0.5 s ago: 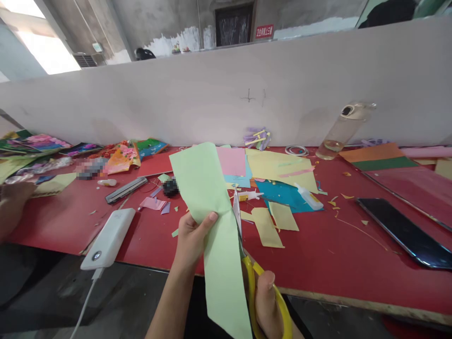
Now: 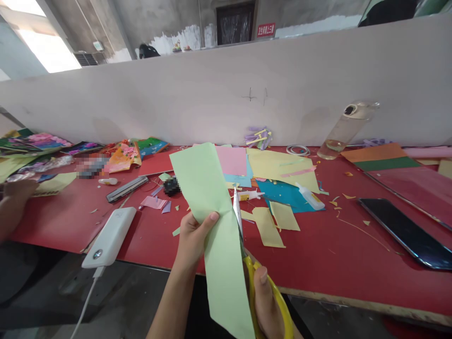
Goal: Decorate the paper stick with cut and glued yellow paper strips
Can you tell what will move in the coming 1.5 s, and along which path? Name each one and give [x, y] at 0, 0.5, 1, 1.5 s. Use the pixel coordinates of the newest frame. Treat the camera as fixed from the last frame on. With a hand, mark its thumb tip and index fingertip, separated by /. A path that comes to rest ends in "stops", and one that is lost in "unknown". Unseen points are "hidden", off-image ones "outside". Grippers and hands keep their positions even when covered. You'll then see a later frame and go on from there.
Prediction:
light green paper sheet: [216, 231] [210, 221] [227, 228] [237, 247]
left hand: [215, 213]/[218, 213] [204, 199]/[205, 199] [216, 219]/[219, 219] [231, 241]/[236, 242]

